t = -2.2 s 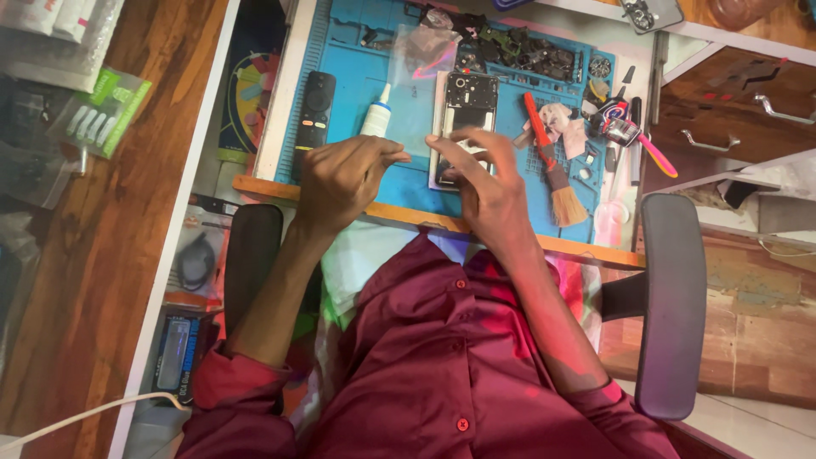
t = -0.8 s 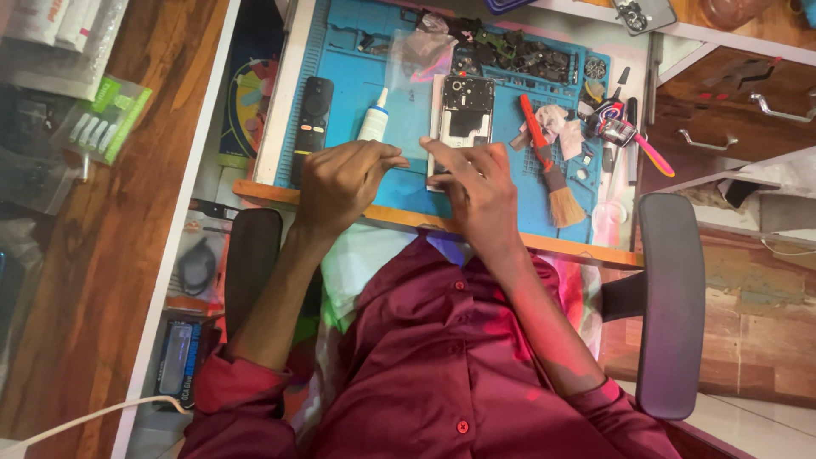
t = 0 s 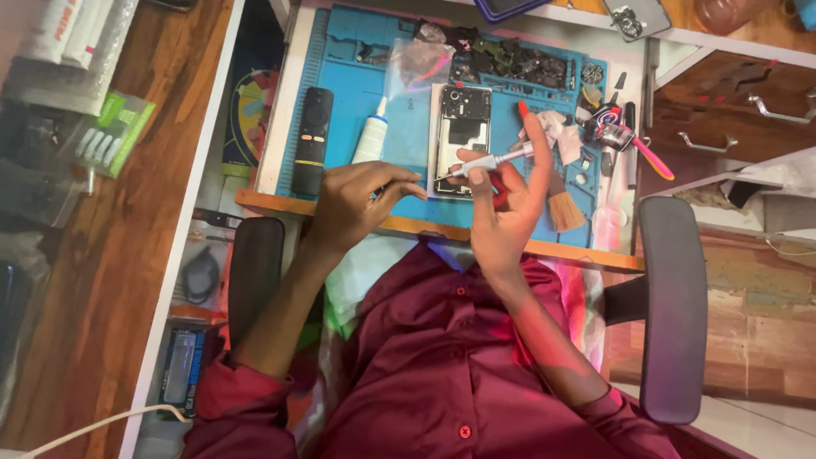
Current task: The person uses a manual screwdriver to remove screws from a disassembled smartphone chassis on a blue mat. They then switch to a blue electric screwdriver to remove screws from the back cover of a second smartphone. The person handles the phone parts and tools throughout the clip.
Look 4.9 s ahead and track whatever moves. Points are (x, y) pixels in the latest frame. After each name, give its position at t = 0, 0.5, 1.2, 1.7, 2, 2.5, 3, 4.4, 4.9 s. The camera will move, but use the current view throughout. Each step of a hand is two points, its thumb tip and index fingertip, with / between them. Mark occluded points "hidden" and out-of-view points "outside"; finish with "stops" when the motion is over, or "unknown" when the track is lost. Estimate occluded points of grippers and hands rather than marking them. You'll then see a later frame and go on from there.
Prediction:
silver precision screwdriver: (488, 162) (483, 171) (485, 173) (492, 174) (525, 163) (533, 160) (520, 157) (508, 170) (504, 174)
left hand: (419, 188)/(413, 180) (425, 191)/(422, 182) (429, 189)/(424, 182) (426, 181)/(425, 176) (429, 185)/(422, 180) (439, 201)/(452, 178) (443, 219)/(457, 192) (443, 217)/(441, 200) (439, 217)/(443, 198)
right hand: (477, 168)/(533, 119) (468, 177)/(530, 128) (469, 180)/(533, 131) (477, 180)/(542, 138) (513, 165)/(577, 130) (519, 160)/(568, 126) (506, 157)/(549, 118) (494, 173)/(534, 138) (492, 176)/(528, 142)

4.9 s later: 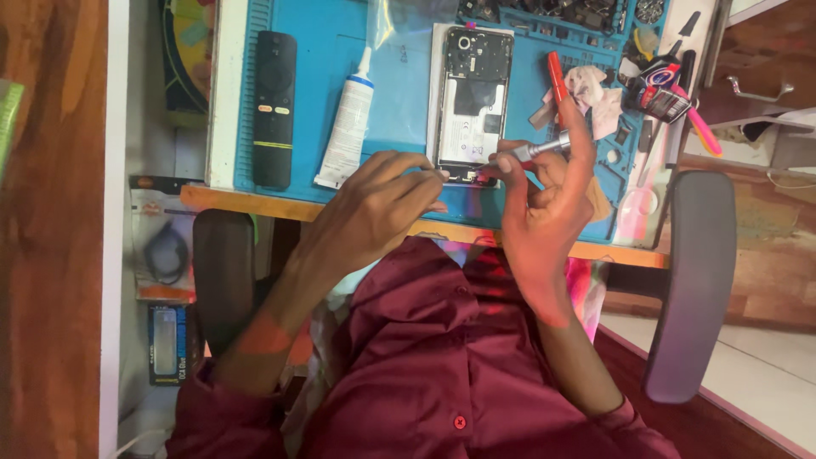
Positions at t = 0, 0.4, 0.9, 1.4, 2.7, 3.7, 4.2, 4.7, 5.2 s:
silver precision screwdriver: (525, 152) (522, 154) (505, 162) (516, 160) (512, 157) (492, 166) (510, 161) (504, 157) (507, 165)
left hand: (433, 205)/(439, 182) (434, 205)/(441, 177) (435, 199)/(445, 167) (442, 208)/(417, 201) (443, 213)/(417, 199) (443, 221)/(435, 191) (440, 212)/(418, 198) stops
right hand: (508, 151)/(568, 108) (508, 159)/(568, 108) (522, 170)/(521, 124) (526, 170)/(533, 120) (509, 163)/(523, 113) (513, 175)/(484, 128) (493, 167)/(538, 116) (506, 165)/(529, 114) (515, 180)/(519, 130)

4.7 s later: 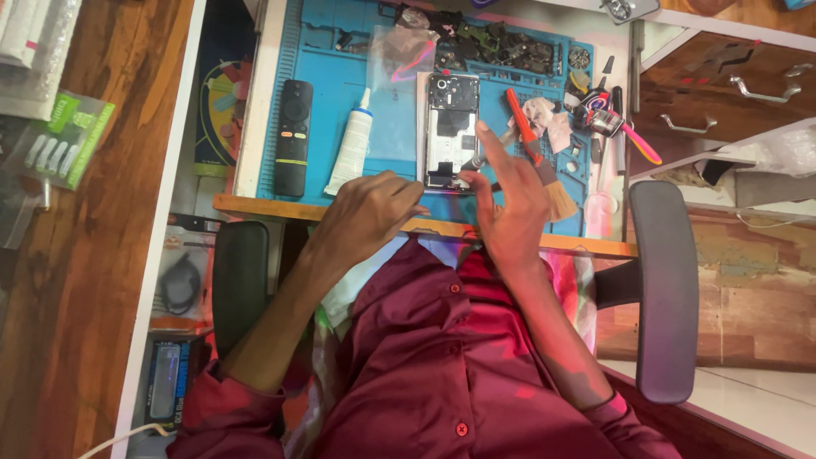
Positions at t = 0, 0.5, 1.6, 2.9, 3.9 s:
silver precision screwdriver: (473, 164) (472, 163) (492, 204) stops
left hand: (428, 213)/(408, 203) (428, 212)/(408, 205) (435, 223)/(428, 209) (428, 214)/(428, 206) (426, 204)/(428, 194)
right hand: (476, 174)/(485, 128) (483, 179)/(475, 130) (471, 215)/(542, 163) (473, 219)/(545, 169) (474, 218)/(544, 173)

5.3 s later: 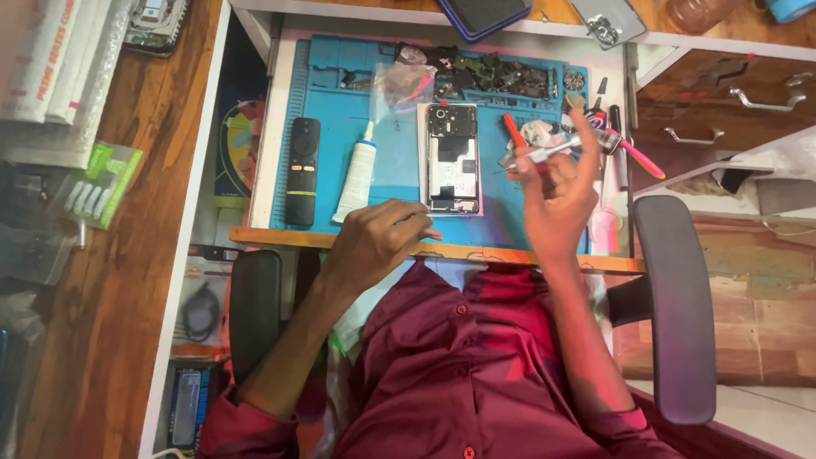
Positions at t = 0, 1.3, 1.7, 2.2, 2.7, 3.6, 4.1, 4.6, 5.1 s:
silver precision screwdriver: (541, 153) (507, 189) (494, 194) (490, 201) stops
left hand: (431, 242)/(423, 227) (437, 240)/(422, 233) (437, 240)/(422, 232) (436, 237)/(425, 231) (437, 237)/(440, 209) (440, 235)/(437, 211) (440, 237)/(430, 227) stops
right hand: (521, 156)/(578, 112) (491, 196)/(526, 147) (510, 206)/(503, 161) (492, 206)/(493, 170) (498, 219)/(481, 178) (503, 205)/(485, 170) (494, 203)/(486, 167) (499, 207)/(488, 171) (499, 214)/(478, 169)

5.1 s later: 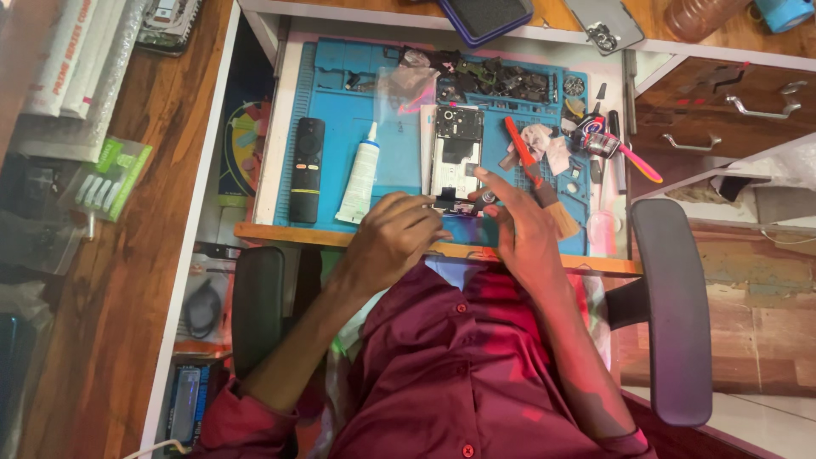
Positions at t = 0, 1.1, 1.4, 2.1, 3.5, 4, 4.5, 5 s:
silver precision screwdriver: (486, 199) (492, 212) (492, 215) (489, 219) (530, 132) (489, 124) (477, 135) (459, 142)
left hand: (447, 238)/(437, 225) (428, 224)/(434, 223) (431, 225)/(435, 219) (441, 234)/(441, 227) (457, 191)/(437, 128) (460, 201)/(436, 128) (456, 201)/(433, 128) (457, 209)/(431, 136)
right hand: (500, 214)/(480, 170) (484, 219)/(535, 170) (485, 221)/(541, 178) (477, 227)/(532, 181) (517, 137)/(566, 109) (480, 138)/(515, 98) (475, 146)/(501, 106) (476, 153)/(466, 113)

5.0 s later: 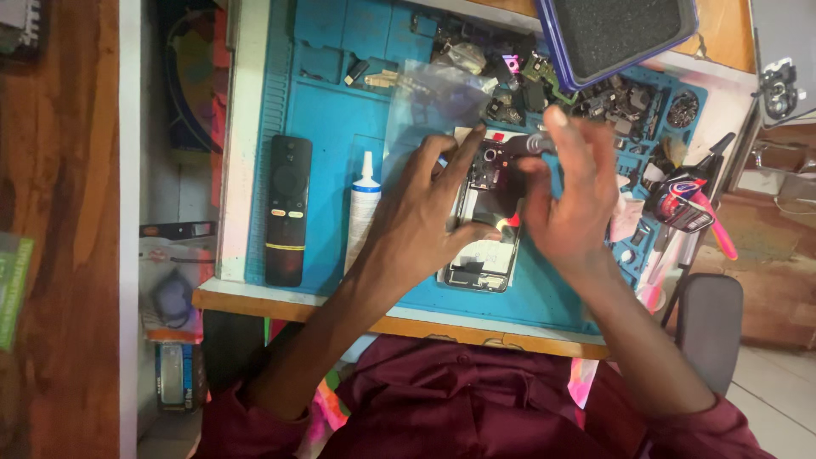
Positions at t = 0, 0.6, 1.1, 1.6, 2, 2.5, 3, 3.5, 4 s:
silver precision screwdriver: (527, 145) (511, 143) (510, 140) (508, 142) (504, 136) (501, 134) (543, 181) (577, 220) (557, 216)
left hand: (497, 242)/(480, 124) (489, 243)/(469, 135) (487, 239)/(464, 136) (456, 179)/(450, 144) (454, 178)/(451, 156) (452, 179)/(449, 157) (455, 174)/(451, 157) (459, 178)/(454, 160) (480, 181)/(471, 170)
right hand: (545, 157)/(556, 112) (518, 153)/(515, 107) (536, 158)/(513, 112) (504, 155)/(505, 112) (511, 150)/(506, 104) (519, 144)/(496, 95) (496, 159)/(480, 120) (559, 216)/(561, 169) (718, 130)/(764, 84)

